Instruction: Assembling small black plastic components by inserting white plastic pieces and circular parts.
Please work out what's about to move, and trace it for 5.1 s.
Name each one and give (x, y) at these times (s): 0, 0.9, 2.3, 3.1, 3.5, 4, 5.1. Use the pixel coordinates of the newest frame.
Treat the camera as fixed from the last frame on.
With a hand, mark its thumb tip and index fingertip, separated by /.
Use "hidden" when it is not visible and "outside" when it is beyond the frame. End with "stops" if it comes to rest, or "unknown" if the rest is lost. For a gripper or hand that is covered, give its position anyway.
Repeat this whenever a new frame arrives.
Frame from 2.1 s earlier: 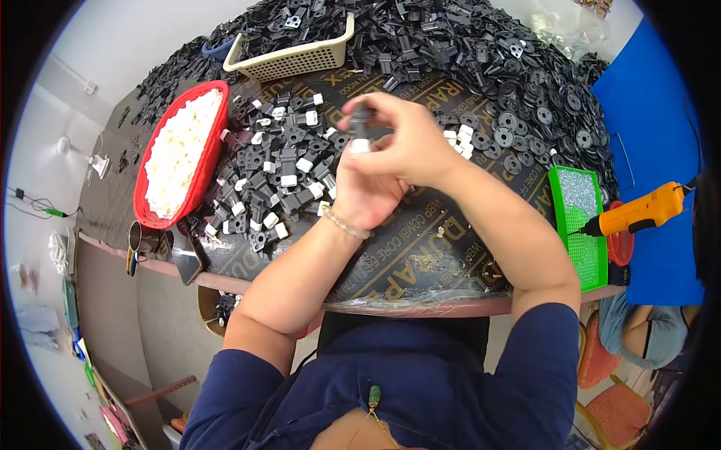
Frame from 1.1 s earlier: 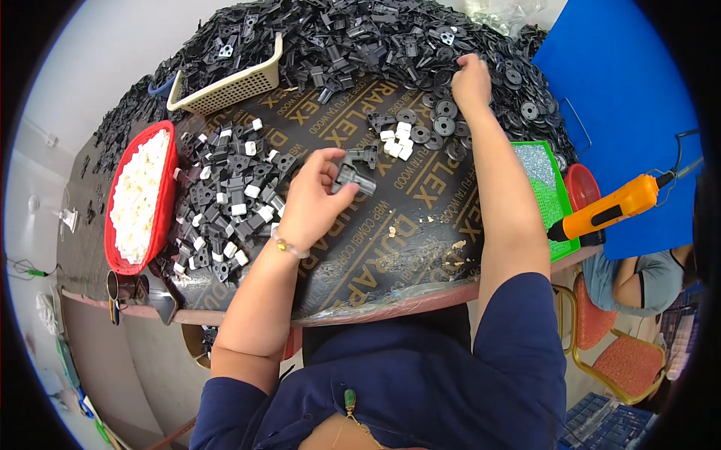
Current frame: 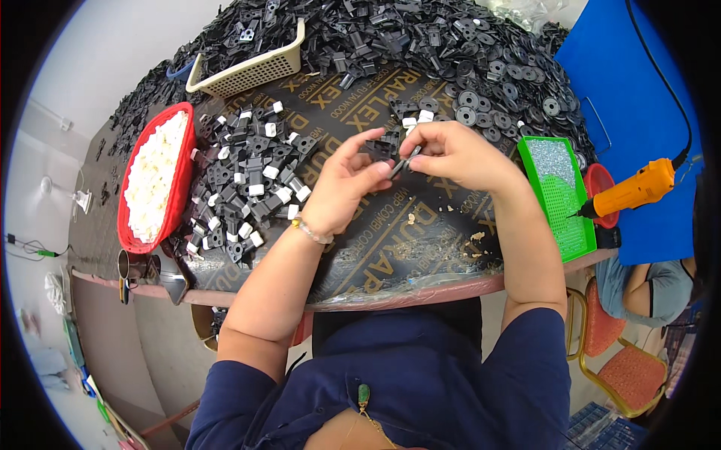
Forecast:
black plastic bracket: (381, 169) (383, 155) (343, 137) (346, 143) (363, 149) (229, 120) hidden
black plastic bracket half: (406, 161) (390, 157) hidden hidden hidden hidden hidden
white plastic cap: hidden hidden (424, 140) (380, 149) (383, 170) (225, 140) hidden
left hand: (385, 165)/(382, 134) (375, 159)/(379, 133) (352, 149)/(354, 139) (365, 151)/(349, 135) (371, 161)/(375, 134) (318, 134)/(351, 131) (351, 140)/(334, 116)
right hand: (414, 167)/(405, 157) (402, 159)/(396, 133) (421, 148)/(428, 134) (386, 150)/(378, 139) (379, 169)/(374, 125) (225, 157)/(235, 99) (425, 63)/(424, 50)

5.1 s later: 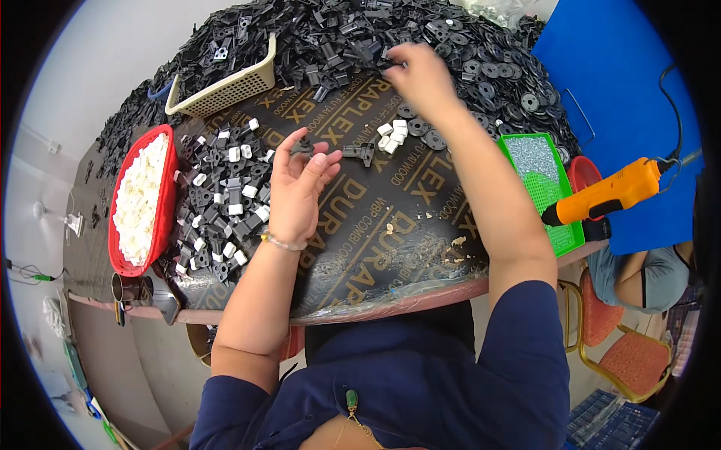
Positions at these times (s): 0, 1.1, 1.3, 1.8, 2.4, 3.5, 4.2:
black plastic bracket: (304, 147) (321, 156) (322, 155) (334, 160) (344, 156) (306, 140) (316, 154)
black plastic bracket half: hidden (453, 40) (432, 61) (354, 152) (352, 156) hidden hidden
white plastic cap: hidden hidden hidden hidden hidden (386, 141) (350, 156)
left hand: (324, 156)/(308, 132) (319, 161)/(322, 137) (321, 160)/(319, 133) (325, 160)/(325, 145) (334, 162)/(343, 145) (314, 159)/(310, 149) (333, 161)/(310, 147)
right hand: (397, 71)/(395, 57) (455, 47)/(459, 37) (374, 105)/(365, 91) (363, 177)/(350, 122) (353, 186)/(348, 132) (395, 143)/(394, 133) (349, 156)/(346, 143)

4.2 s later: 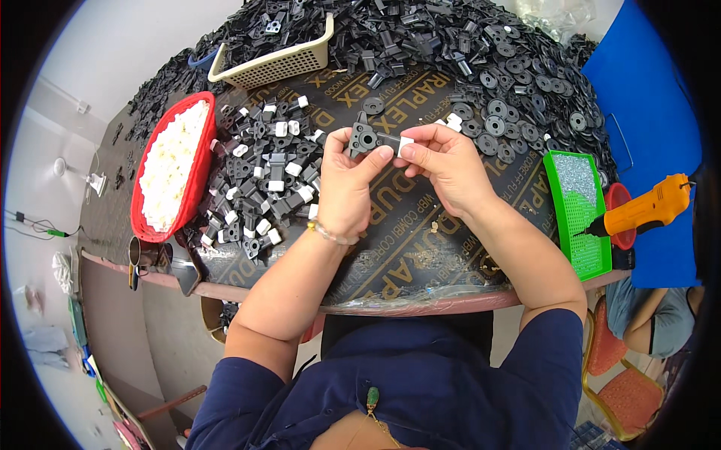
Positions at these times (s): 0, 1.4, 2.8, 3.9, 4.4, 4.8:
black plastic bracket: hidden (401, 145) (395, 150) (404, 148) (361, 127) (366, 134)
white plastic cap: hidden hidden hidden hidden (439, 138) (417, 151)
left hand: (389, 149)/(365, 131) (343, 133)/(362, 131) (382, 148)/(387, 137) (399, 167)/(397, 160) (366, 143)/(361, 127) (380, 145)/(360, 120)
right hand: (406, 147)/(402, 133) (411, 156)/(405, 137) (400, 181)/(396, 127) (423, 137)/(415, 137) (437, 145)/(447, 132) (414, 158)/(407, 139)

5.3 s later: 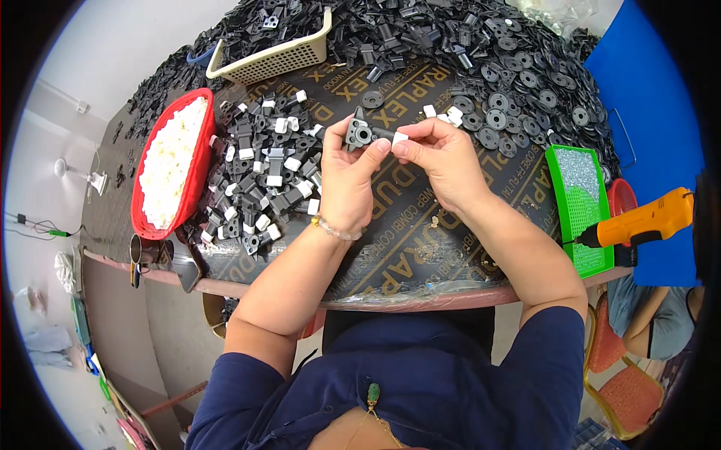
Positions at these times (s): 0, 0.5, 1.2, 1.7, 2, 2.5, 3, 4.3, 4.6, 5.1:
black plastic bracket: (367, 133) (301, 114) hidden hidden hidden hidden hidden hidden hidden hidden
white plastic cap: (400, 141) (301, 134) hidden hidden hidden hidden hidden hidden hidden hidden
black plastic bracket: hidden hidden hidden hidden (414, 102) (390, 148) (391, 140) (392, 128) (368, 123) (367, 131)
white plastic cap: hidden hidden hidden hidden hidden hidden hidden (443, 120) (441, 125) (415, 142)
left hand: (386, 143)/(362, 116) (332, 126)/(373, 119) (349, 130)/(373, 130) (346, 134)/(361, 129) (363, 130)/(392, 134) (382, 142)/(390, 122) (380, 139)/(384, 123) (395, 152)/(396, 146) (373, 141)/(368, 123) (382, 142)/(361, 112)
right hand: (398, 148)/(398, 130) (293, 159)/(296, 95) (504, 75)/(507, 66) (462, 90)/(459, 88) (421, 116)/(422, 107) (414, 161)/(415, 146) (406, 165)/(403, 118) (439, 107)/(436, 104) (436, 129)/(440, 117) (406, 147)/(403, 137)

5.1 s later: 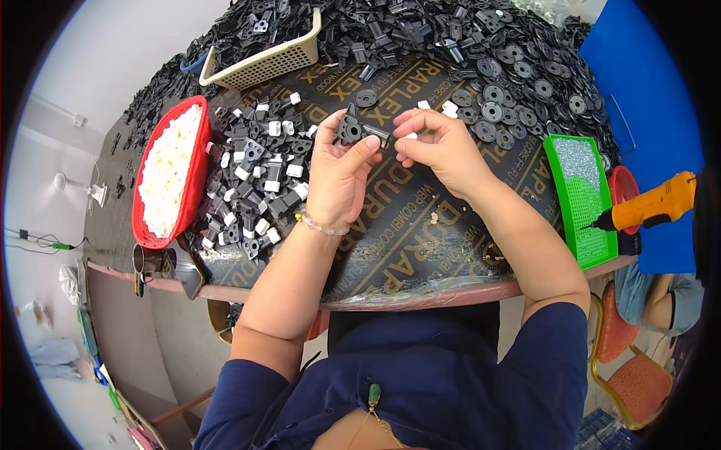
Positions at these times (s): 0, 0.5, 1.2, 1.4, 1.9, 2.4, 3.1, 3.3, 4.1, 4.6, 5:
black plastic bracket: (359, 130) (359, 131) (260, 117) (216, 138) hidden hidden hidden hidden hidden hidden hidden
white plastic cap: (409, 138) (393, 141) (260, 140) (219, 161) hidden hidden hidden hidden hidden hidden hidden
black plastic bracket: hidden hidden hidden hidden hidden (403, 100) (382, 98) (400, 149) (386, 142) (386, 140) (396, 140)
black plastic disc: (366, 98) (366, 98) (366, 98) (366, 98) (366, 98) (366, 98) (383, 122) hidden hidden hidden hidden
left hand: (375, 141)/(352, 111) (376, 141)/(353, 108) (309, 128)/(352, 114) (316, 126)/(350, 118) (338, 131)/(363, 127) (359, 134)/(371, 128) (351, 131)/(352, 120) (379, 141)/(378, 121) (372, 137)/(382, 121) (379, 142)/(388, 127) (392, 151)/(402, 137)
right hand: (399, 144)/(396, 134) (391, 146)/(384, 143) (259, 160)/(265, 97) (232, 136)/(237, 80) (489, 53)/(492, 50) (410, 83)/(403, 75) (386, 90)/(384, 80) (403, 142)/(398, 133) (405, 170)/(412, 146) (396, 174)/(394, 122) (402, 160)/(400, 115)

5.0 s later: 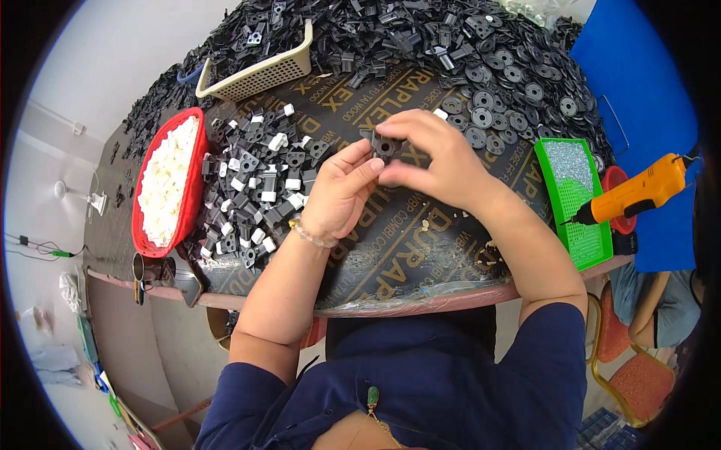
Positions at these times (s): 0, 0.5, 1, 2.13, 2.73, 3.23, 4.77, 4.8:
black plastic bracket: (385, 150) (386, 150) (358, 130) (350, 139) (334, 109) hidden hidden hidden
white plastic cap: (414, 114) (414, 114) (412, 116) (382, 144) (337, 130) hidden hidden hidden
left hand: (381, 161)/(391, 146) (388, 173)/(385, 163) (364, 150)/(358, 130) (363, 149)/(344, 116) (321, 140)/(353, 122) (306, 144)/(327, 133) (269, 402)/(295, 342) (269, 314)/(287, 258)
right hand: (391, 169)/(388, 125) (391, 150)/(390, 147) (417, 120)/(414, 105) (384, 149)/(382, 134) (331, 152)/(327, 98) (337, 145)/(347, 129) (375, 93)/(380, 89) (374, 98)/(379, 94)

